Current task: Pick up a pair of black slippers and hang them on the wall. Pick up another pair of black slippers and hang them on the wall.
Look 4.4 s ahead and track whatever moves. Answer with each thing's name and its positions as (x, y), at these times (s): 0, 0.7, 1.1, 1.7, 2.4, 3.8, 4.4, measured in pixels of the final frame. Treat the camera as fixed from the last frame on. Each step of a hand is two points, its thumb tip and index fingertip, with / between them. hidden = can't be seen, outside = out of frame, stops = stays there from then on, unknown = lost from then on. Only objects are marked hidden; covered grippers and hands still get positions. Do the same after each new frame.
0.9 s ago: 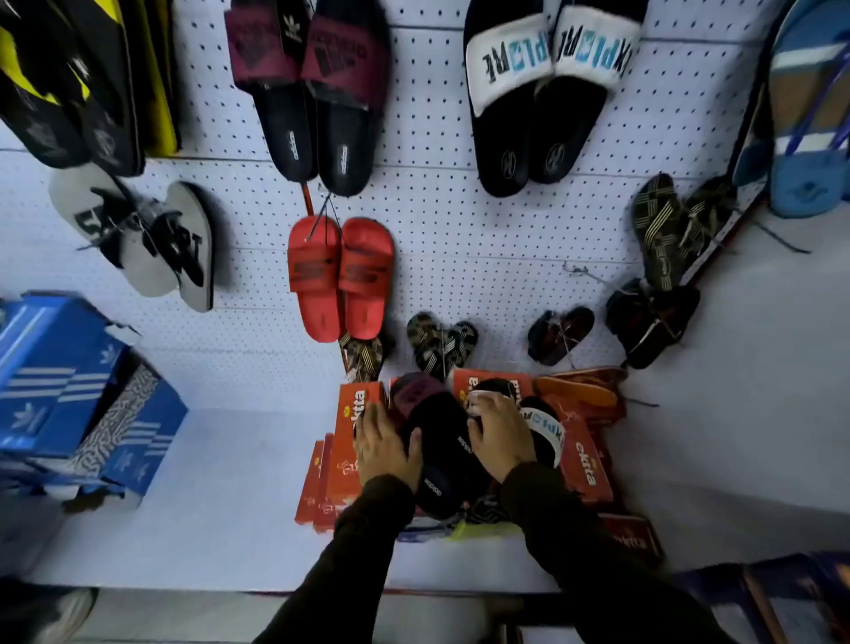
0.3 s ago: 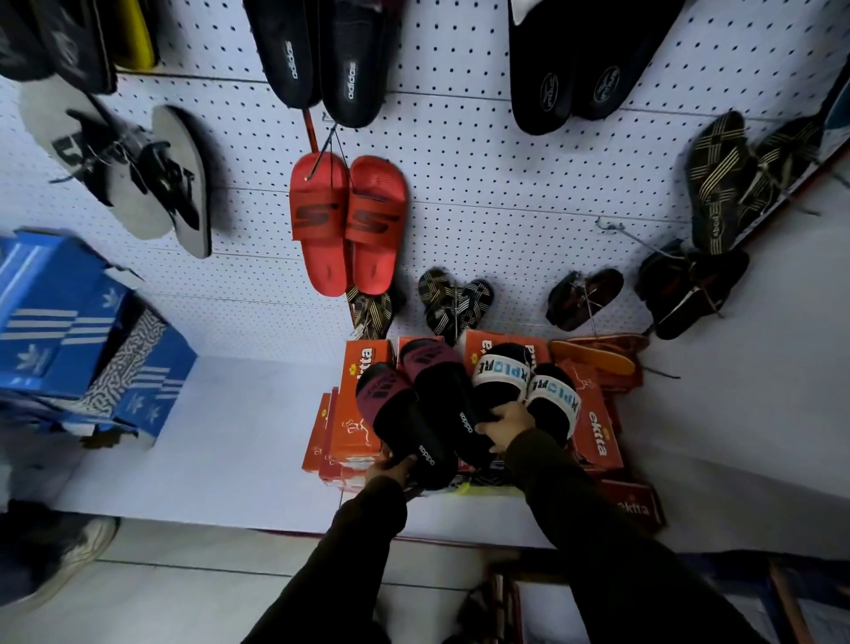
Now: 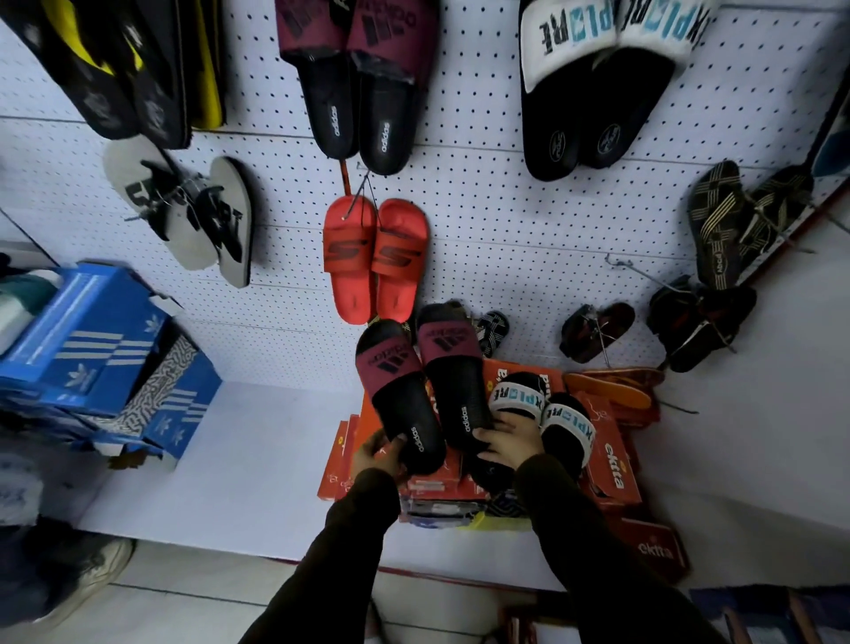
pair of black slides with maroon Adidas straps: (426, 385) (358, 156) outside (326, 70) (340, 59) stops
pair of black slides with white Explore straps: (541, 425) hidden hidden hidden (532, 427) (574, 286) (703, 6)
left hand: (405, 439)/(390, 432) (322, 245)/(305, 224) (250, 88)/(227, 64) (285, 148)/(273, 133) (439, 376)/(436, 372) (503, 356)/(485, 342) (559, 163)/(530, 150)
right hand: (475, 437)/(482, 421) (421, 259)/(440, 232) (392, 132)/(415, 103) (383, 181)/(403, 162) (506, 389)/(513, 376) (585, 373)/(603, 343) (686, 178)/(721, 137)

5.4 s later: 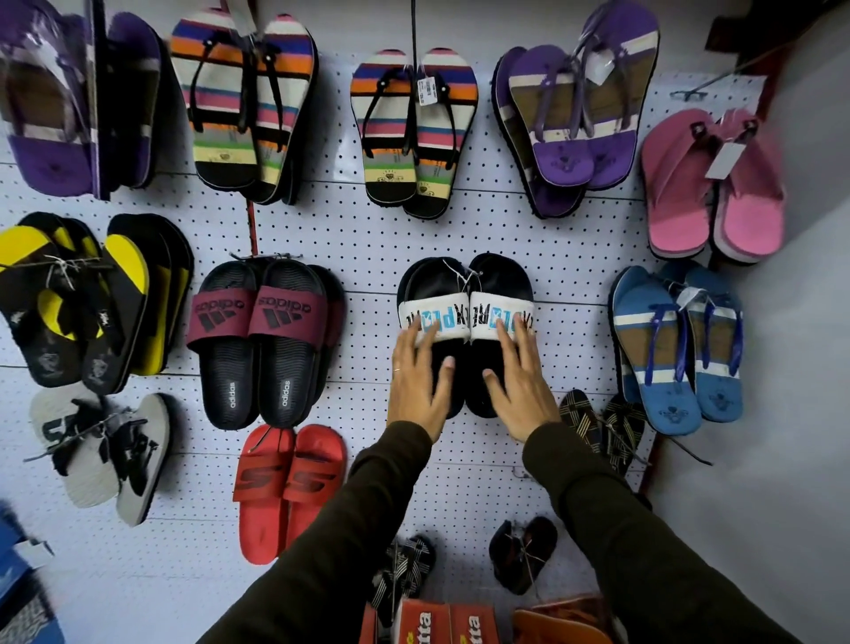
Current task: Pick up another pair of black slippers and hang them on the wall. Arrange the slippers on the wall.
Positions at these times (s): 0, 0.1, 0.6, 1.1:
pair of black slides with white Explore straps: (466, 332) (464, 331) (455, 334) (440, 332)
left hand: (447, 356)/(434, 322) (465, 360)/(451, 322) (436, 345)/(430, 314) (265, 331)/(258, 295)
right hand: (489, 369)/(504, 319) (491, 368)/(500, 319) (486, 363)/(492, 319) (317, 341)/(332, 300)

